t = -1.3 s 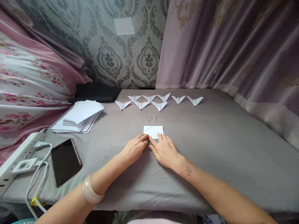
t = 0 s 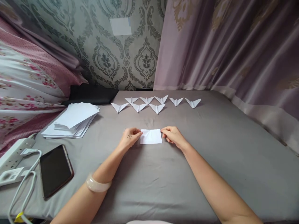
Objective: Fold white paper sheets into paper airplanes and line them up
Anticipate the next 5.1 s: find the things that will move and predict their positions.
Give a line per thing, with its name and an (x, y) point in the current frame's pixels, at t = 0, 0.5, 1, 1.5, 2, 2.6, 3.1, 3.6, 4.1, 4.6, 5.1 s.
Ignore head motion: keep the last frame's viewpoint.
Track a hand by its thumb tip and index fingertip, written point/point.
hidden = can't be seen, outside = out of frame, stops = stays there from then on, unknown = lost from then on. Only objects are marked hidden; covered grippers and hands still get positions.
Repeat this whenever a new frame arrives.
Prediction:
small folded white paper sheet: (151, 136) (150, 129) (150, 132) (147, 130) (146, 130) (146, 130) (146, 129) (146, 129) (148, 130) (150, 129) (151, 129)
left hand: (142, 133)/(141, 134) (146, 138)/(151, 139) (142, 135)/(146, 134) (144, 143)/(147, 141) (145, 139)/(145, 141) (145, 138)/(144, 141) (145, 138)/(144, 141) (143, 139)/(146, 136) (142, 139)/(151, 135) stops
right hand: (162, 132)/(161, 134) (158, 135)/(154, 129) (159, 136)/(152, 134) (157, 140)/(156, 141) (156, 133)/(157, 136) (155, 133)/(158, 136) (154, 133)/(158, 136) (154, 133)/(158, 136) (156, 134)/(161, 136) (153, 139)/(151, 138) (145, 146)/(147, 139)

